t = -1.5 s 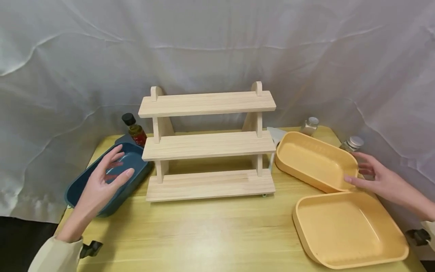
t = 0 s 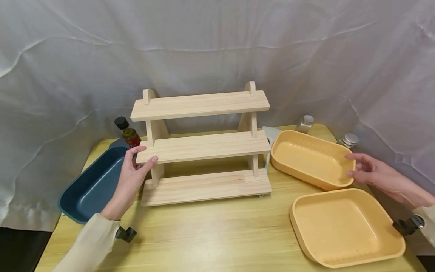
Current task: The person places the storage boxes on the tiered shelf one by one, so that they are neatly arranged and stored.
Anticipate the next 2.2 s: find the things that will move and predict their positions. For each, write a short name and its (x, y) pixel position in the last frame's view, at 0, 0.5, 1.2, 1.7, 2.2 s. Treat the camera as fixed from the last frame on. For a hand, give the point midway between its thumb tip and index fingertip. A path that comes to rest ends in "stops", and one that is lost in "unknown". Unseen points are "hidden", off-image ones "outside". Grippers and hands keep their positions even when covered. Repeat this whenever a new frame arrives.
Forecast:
yellow plastic storage box: (313, 159) (315, 158) (324, 155) (332, 139) (340, 116)
right hand: (347, 165) (354, 160) (367, 156) (381, 141) (393, 119)

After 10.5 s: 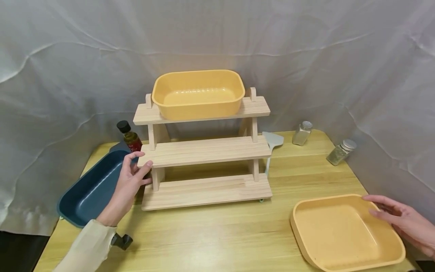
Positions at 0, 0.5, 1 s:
yellow plastic storage box: (346, 232) (341, 224) (339, 213)
right hand: (365, 205) (366, 203) (369, 195)

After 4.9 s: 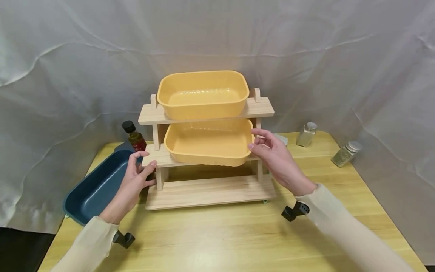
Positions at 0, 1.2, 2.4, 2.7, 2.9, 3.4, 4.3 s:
left hand: (153, 156) (153, 157) (153, 157) (154, 157) (154, 156) (147, 156) (85, 174)
right hand: (251, 139) (250, 131) (271, 135) (270, 141) (270, 144) stops

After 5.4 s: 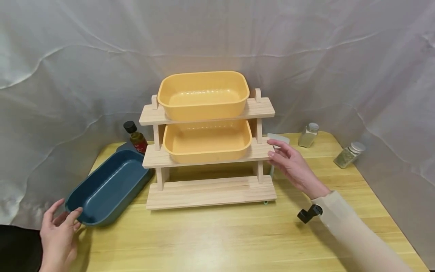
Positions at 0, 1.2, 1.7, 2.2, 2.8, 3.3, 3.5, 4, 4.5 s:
dark blue plastic storage box: (109, 187) (99, 193) (87, 192) (96, 201) (128, 206) (160, 208) (174, 205) (197, 200) (210, 197)
left hand: (73, 202) (59, 213) (47, 214) (54, 210) (87, 202) (120, 198) (134, 196) (158, 189) (172, 186)

